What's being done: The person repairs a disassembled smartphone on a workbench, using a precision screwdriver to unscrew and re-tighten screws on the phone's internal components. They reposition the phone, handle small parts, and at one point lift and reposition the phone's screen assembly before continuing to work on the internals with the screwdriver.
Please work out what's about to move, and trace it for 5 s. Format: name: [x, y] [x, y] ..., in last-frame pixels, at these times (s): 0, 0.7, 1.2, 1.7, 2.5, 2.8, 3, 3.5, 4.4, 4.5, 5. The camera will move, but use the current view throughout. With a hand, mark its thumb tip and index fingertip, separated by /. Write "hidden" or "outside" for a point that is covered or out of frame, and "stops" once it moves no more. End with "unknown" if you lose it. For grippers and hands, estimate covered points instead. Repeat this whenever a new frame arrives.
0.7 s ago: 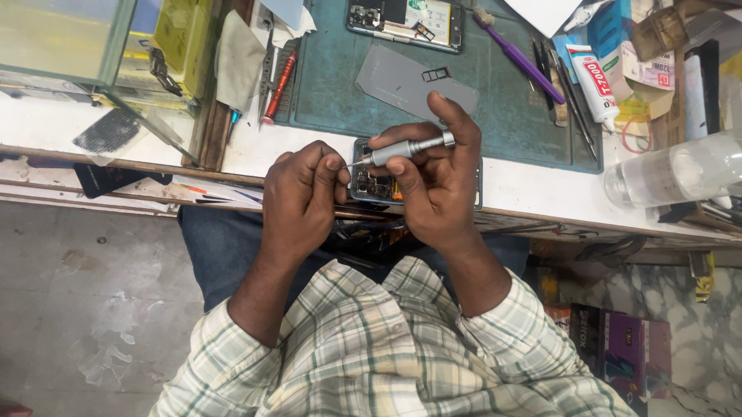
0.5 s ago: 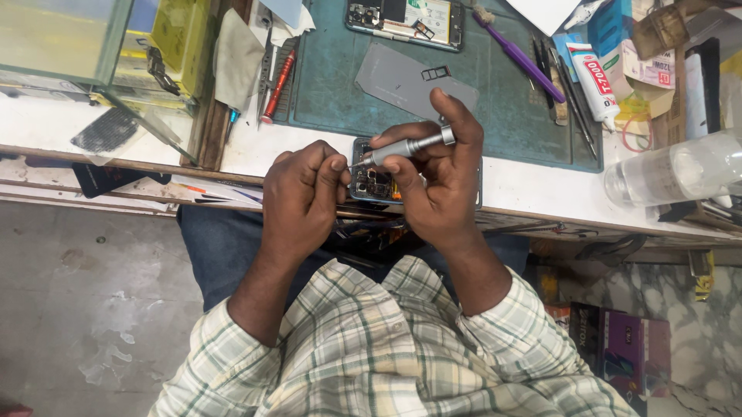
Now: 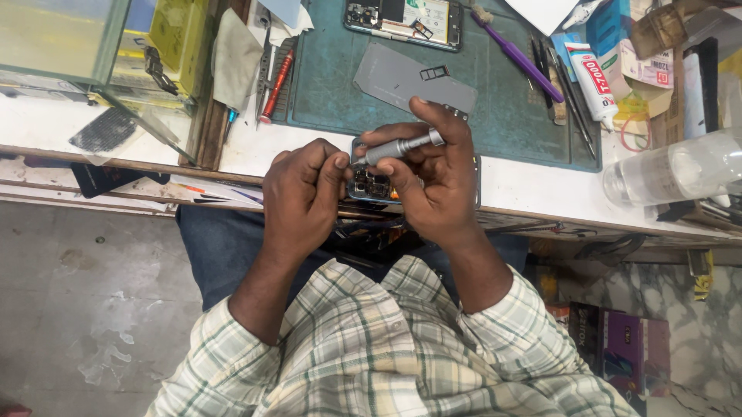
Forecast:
silver precision screwdriver: [398, 148] [454, 132] [472, 142] [483, 146] [423, 151] [426, 159] [417, 164] [410, 165] [423, 150] [427, 144] [416, 144]
left hand: [346, 148]/[344, 174] [383, 210]/[354, 132] [391, 225]/[361, 140] [382, 220]/[360, 146] [389, 221]/[366, 147] stops
right hand: [385, 165]/[418, 108] [444, 138]/[494, 90] [461, 146]/[510, 95] [468, 150]/[533, 106] [407, 158]/[437, 110] [406, 167]/[439, 111] [399, 173]/[429, 120] [391, 173]/[415, 119] [404, 159]/[441, 105] [407, 152]/[443, 96] [398, 153]/[425, 100]

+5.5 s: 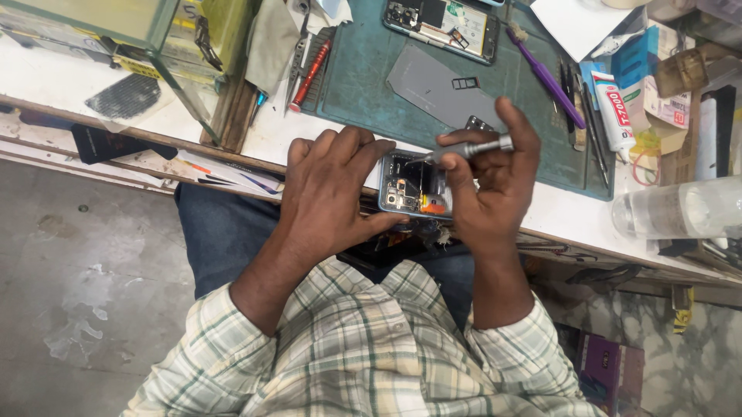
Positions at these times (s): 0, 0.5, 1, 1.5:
silver precision screwdriver: [465, 149] [474, 146] [502, 152] [503, 154]
right hand: [445, 155]/[500, 111] [458, 156]/[516, 109] [487, 156]/[553, 116] [489, 159]/[555, 116]

